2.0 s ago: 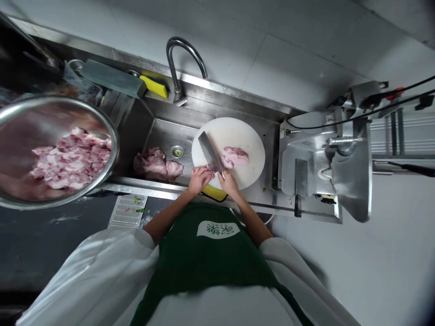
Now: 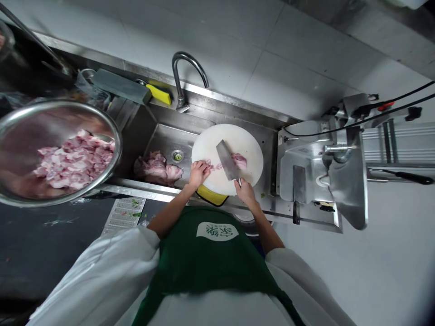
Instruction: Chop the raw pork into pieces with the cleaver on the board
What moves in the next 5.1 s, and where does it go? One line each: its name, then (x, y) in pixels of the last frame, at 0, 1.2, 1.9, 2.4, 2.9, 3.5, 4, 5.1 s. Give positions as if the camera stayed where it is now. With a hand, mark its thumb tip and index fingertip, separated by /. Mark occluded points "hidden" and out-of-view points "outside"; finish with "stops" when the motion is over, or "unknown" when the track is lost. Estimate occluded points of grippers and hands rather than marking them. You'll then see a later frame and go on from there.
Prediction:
steel cleaver: (228, 161) (221, 153) (211, 174) (238, 156) (264, 178) (264, 179) (223, 168) (241, 170)
pork piece with pale skin: (239, 160) (239, 160) (239, 160) (239, 160) (245, 159) (246, 144) (211, 119) (230, 180)
bunch of small pork pieces: (207, 166) (203, 169) (202, 168) (215, 162) (216, 161) (223, 165) (229, 164) hidden
left hand: (210, 170)/(209, 168) (191, 172)/(191, 171) (202, 171)/(203, 171) (221, 175)/(222, 173) (230, 167)/(231, 161) (237, 148)/(236, 145) (211, 129)/(202, 120) (227, 181)/(223, 177)
right hand: (235, 181)/(237, 184) (228, 184)/(230, 186) (223, 196)/(225, 196) (240, 181)/(239, 186) (258, 199)/(255, 205) (261, 204)/(258, 208) (232, 188)/(232, 189) (245, 190)/(245, 193)

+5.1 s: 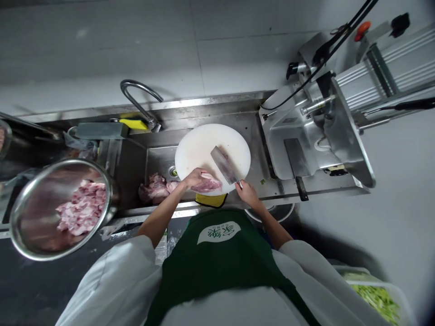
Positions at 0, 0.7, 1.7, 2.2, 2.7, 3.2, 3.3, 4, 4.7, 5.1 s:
steel cleaver: (226, 166) (225, 165) (212, 153) (218, 155) (220, 156) (218, 155) (210, 159) (222, 162) (217, 156) (215, 156)
pork piece with pale skin: (207, 183) (206, 168) (198, 171) (199, 170) (203, 167) (199, 167) (199, 168) (205, 171) stops
left hand: (211, 182)/(208, 179) (201, 169)/(200, 171) (188, 173)/(189, 171) (183, 162)/(184, 158) (198, 166)/(195, 157) (195, 166)/(194, 156) (196, 167)/(194, 156) (198, 168)/(198, 157) (205, 168)/(204, 160) (201, 171)/(200, 164)
right hand: (236, 185)/(238, 187) (236, 185)/(238, 187) (216, 172)/(217, 171) (220, 172)/(220, 171) (219, 174)/(222, 172) (219, 175)/(222, 175) (213, 176)/(217, 176) (226, 180)/(231, 181) (222, 175)/(226, 176) (221, 174)/(227, 173)

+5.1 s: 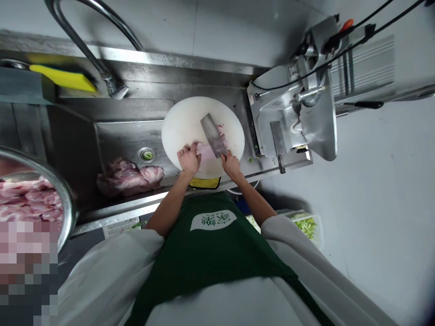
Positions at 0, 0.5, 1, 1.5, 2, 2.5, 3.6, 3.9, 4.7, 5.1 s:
steel cleaver: (213, 136) (211, 132) (214, 134) (188, 146) (208, 140) (195, 146) (183, 153) (204, 138) (196, 147) (196, 147)
pork piece with pale skin: (205, 155) (200, 155) (194, 162) (187, 169) (186, 170) (187, 173) (185, 172) (175, 181) (177, 184) (178, 187)
left hand: (199, 154)/(195, 145) (173, 159)/(173, 156) unknown
right hand: (222, 156)/(225, 154) (220, 150)/(224, 147) (225, 152)/(227, 149) (204, 165)/(204, 164) (220, 159)/(222, 157) (210, 164)/(212, 162) (204, 166)/(207, 164) (218, 157)/(221, 154) (195, 169)/(189, 164) (190, 174)/(189, 174)

